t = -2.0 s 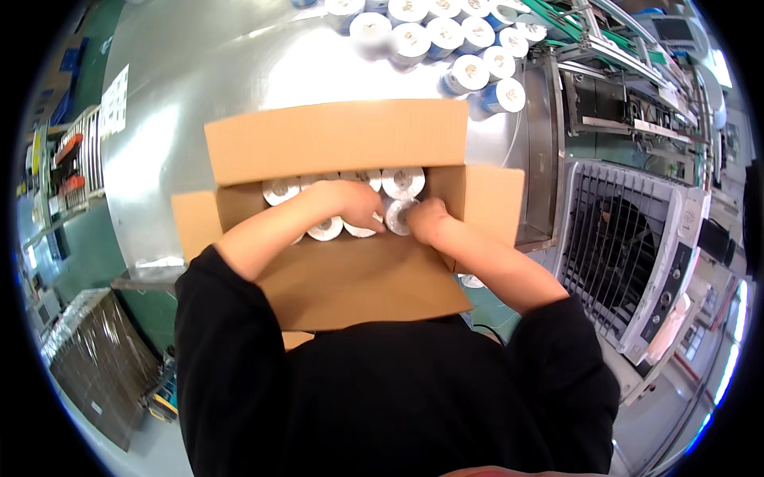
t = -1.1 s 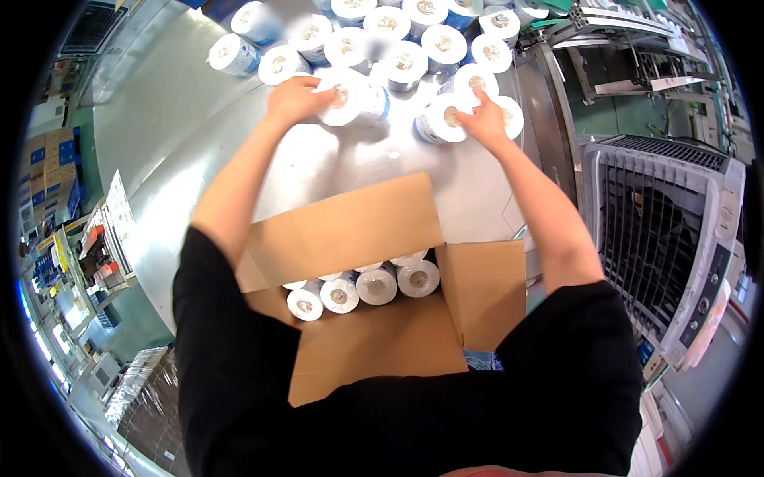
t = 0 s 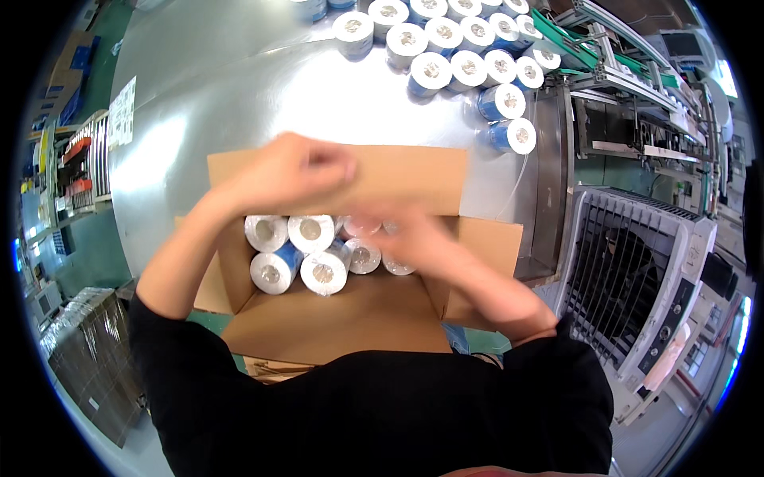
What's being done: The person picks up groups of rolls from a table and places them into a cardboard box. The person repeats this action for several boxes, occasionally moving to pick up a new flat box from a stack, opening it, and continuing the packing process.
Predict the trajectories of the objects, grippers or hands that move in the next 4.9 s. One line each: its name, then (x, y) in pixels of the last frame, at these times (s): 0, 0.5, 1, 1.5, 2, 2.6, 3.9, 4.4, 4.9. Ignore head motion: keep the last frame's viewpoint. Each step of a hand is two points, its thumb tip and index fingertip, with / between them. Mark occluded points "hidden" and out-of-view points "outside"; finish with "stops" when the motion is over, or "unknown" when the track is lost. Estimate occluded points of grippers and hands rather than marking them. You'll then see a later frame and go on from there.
pair of wrapped paper rolls: (418, 60) (403, 60) (305, 80) (356, 254) (355, 244) (367, 250) stops
pair of wrapped paper rolls: (510, 118) (502, 121) (480, 128) (539, 109) (406, 251) (422, 245) stops
pair of wrapped paper rolls: hidden hidden hidden hidden hidden (412, 44) (254, 275) stops
pair of wrapped paper rolls: hidden hidden hidden hidden (517, 118) (511, 106) (357, 297) (316, 270) (316, 270)
left hand: (349, 174)/(347, 171) (417, 73)/(401, 54) (258, 87)/(269, 65) (360, 271)/(365, 254) (356, 261)/(366, 243) (422, 74)/(424, 49) (260, 291)/(266, 270) (317, 141)/(320, 130) (458, 76)/(457, 55)
right hand: (357, 231)/(353, 211) (511, 136)/(521, 105) (478, 143)/(487, 108) (555, 138)/(579, 100) (417, 264)/(412, 231) (520, 126)/(526, 100) (380, 322)/(361, 277) (412, 158)/(406, 144) (498, 93)/(524, 89)

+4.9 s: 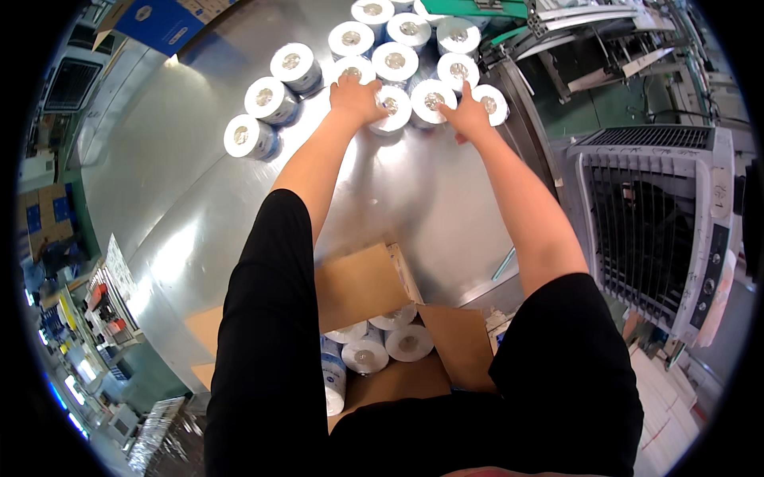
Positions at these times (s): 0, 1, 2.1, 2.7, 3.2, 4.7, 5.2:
cardboard box with blue print: (370, 334) (370, 334) (320, 374) (314, 371) (197, 423) outside outside
pair of wrapped paper rolls: (371, 93) (347, 423) (283, 461) (283, 461) hidden hidden hidden
pair of wrapped paper rolls: (458, 104) (498, 350) outside outside hidden hidden hidden
left hand: (386, 115)/(377, 88) (339, 397)/(332, 373) (306, 407)/(295, 391) (280, 289)/(265, 283) (274, 356)/(226, 334) (362, 466)/outside (382, 463)/(373, 470)
right hand: (441, 109)/(470, 86) (532, 280)/(566, 192) (361, 335)/(395, 323) (417, 322)/(418, 294) (288, 450)/(285, 442) outside unknown

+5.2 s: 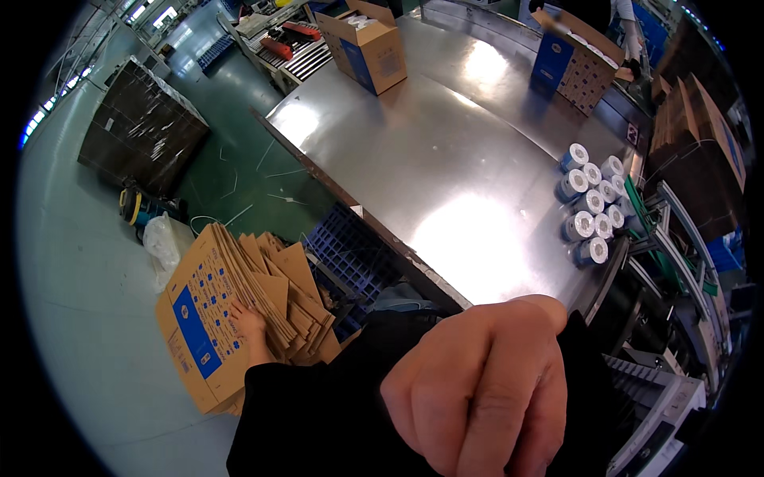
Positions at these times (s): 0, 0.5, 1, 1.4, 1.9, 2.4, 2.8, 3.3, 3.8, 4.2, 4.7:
cardboard box with blue print: (203, 320) (204, 328) (208, 332) (209, 337) (209, 337) (193, 286) (373, 213) (421, 221) (412, 202) (438, 195) (436, 197)
left hand: (250, 307)/(234, 299) (256, 322)/(236, 310) (260, 339)/(247, 328) (268, 366)/(248, 359) (268, 373)/(248, 358) (191, 273)/(185, 264) (436, 231)/(446, 227) (532, 317)/(545, 314) (535, 302)/(556, 296) (377, 135)/(375, 116) (357, 130)/(340, 126)
right hand: outside outside (556, 474)/outside (540, 474)/outside outside (479, 430)/(443, 451) (573, 232)/(557, 228) (499, 291)/(515, 267) (499, 237)/(513, 237) (529, 225)/(535, 197) (530, 257)/(519, 258)

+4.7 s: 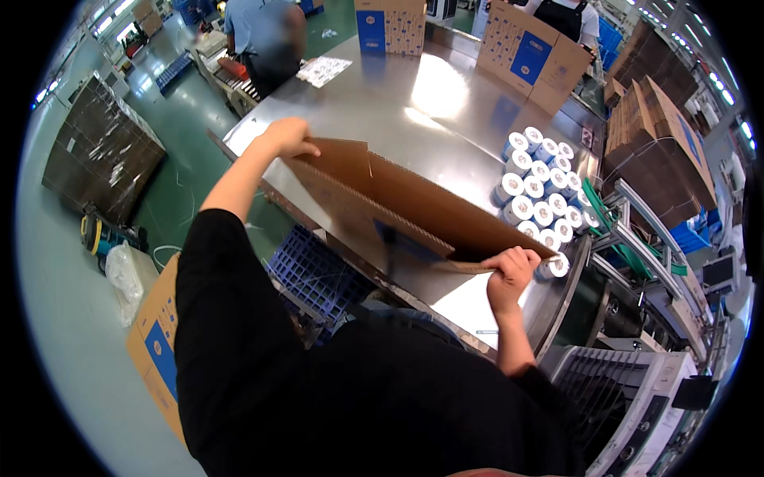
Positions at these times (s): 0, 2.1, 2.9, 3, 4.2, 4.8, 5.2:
cardboard box with blue print: (406, 215) (416, 183) (457, 225) (460, 233) (445, 232) (420, 263) (419, 233)
left hand: (321, 151)/(303, 147) (354, 140)/(374, 147) (399, 167)/(395, 171) (400, 166)/(398, 173) (432, 147)/(429, 156) (442, 227)/(436, 226) (478, 206)/(494, 211)
right hand: (500, 265)/(489, 267) (492, 239)/(493, 229) (523, 283)/(553, 281) (523, 300)/(543, 304) (524, 247)/(518, 255) (482, 265)/(484, 271) (504, 264)/(532, 268)

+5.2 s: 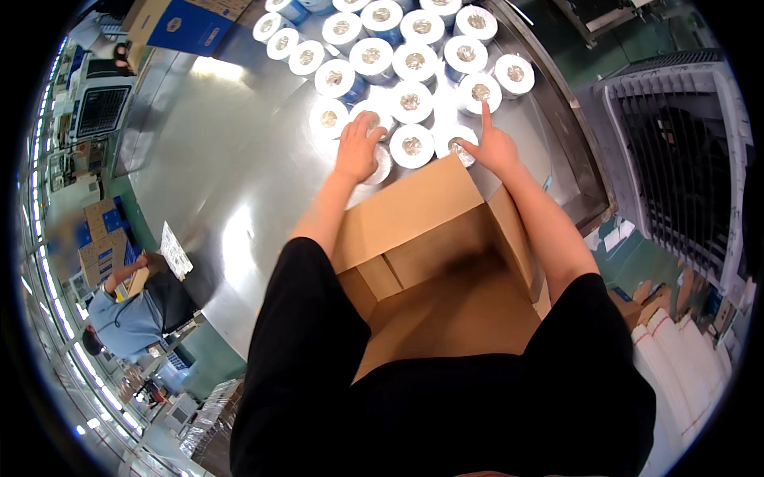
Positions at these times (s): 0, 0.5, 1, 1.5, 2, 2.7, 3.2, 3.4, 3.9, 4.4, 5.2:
pair of wrapped paper rolls: (371, 142) (372, 142) (296, 307) (345, 273) (326, 290) stops
pair of wrapped paper rolls: (468, 119) (469, 113) (522, 94) (380, 271) (379, 274) (378, 272) (354, 279) stops
pair of wrapped paper rolls: hidden hidden hidden hidden hidden hidden (305, 124) (329, 109) (292, 129) (372, 270) (383, 265)
pair of wrapped paper rolls: hidden hidden hidden hidden hidden hidden (384, 151) (414, 145) (428, 145) (417, 248) (415, 253)
left hand: (369, 153)/(384, 132) (369, 160)/(381, 146) (272, 278)/(284, 258) (356, 276)/(352, 268) (331, 216)/(337, 235) (353, 271)/(362, 258) (299, 163)/(307, 144) (311, 118)/(332, 106) (262, 148)/(258, 131) (415, 282)/(410, 263) (352, 155)/(345, 143)
right hand: (466, 148)/(489, 106) (467, 129)/(478, 101) (552, 170)/(569, 107) (391, 282)/(383, 254) (380, 281)/(391, 260) (390, 283)/(398, 275) (345, 237)/(353, 229) (426, 155)/(429, 126) (435, 160)/(432, 126) (468, 302)/(445, 274) (460, 141)/(468, 127)

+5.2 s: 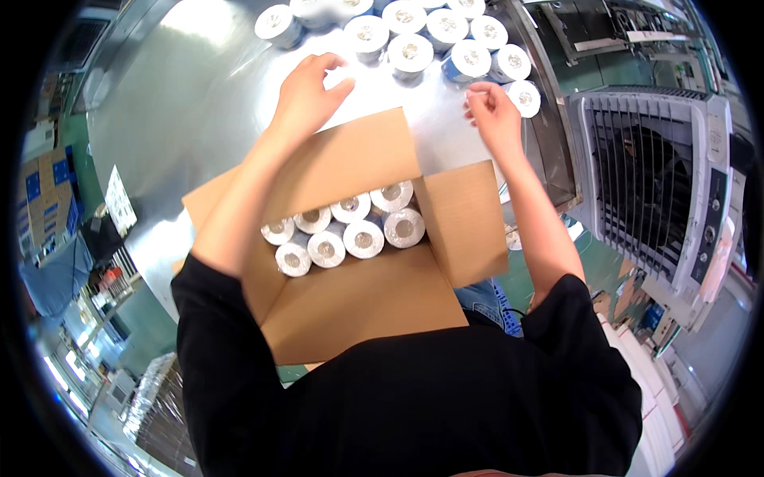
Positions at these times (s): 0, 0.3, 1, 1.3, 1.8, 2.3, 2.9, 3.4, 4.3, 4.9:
pair of wrapped paper rolls: (388, 47) (388, 47) (335, 49) (283, 287) (272, 259) (266, 264) (266, 264) (266, 264) (266, 264) hidden
pair of wrapped paper rolls: (492, 79) (493, 82) (506, 111) (541, 91) (319, 260) (310, 252) stops
pair of wrapped paper rolls: hidden hidden hidden hidden (352, 28) (352, 28) (353, 33) (255, 94) (339, 236) (362, 236)
pair of wrapped paper rolls: hidden hidden hidden hidden (433, 64) (433, 64) (434, 73) (456, 106) (385, 217) (409, 223)
left hand: (360, 93)/(352, 82) (401, 63)/(382, 40) (288, 53)/(292, 43) (255, 269)/(260, 256) (278, 269)/(280, 256) (313, 89)/(314, 62) (362, 48)/(359, 29) (228, 114)/(234, 91) (347, 255)/(353, 234) (370, 30)/(389, 19)
right hand: (464, 104)/(470, 95) (470, 68)/(482, 73) (498, 119)/(520, 106) (550, 120)/(572, 96) (338, 272)/(319, 245) (415, 91)/(424, 65) (430, 90)/(448, 64) (454, 117)/(468, 96) (400, 236)/(387, 203) (507, 79)/(525, 88)

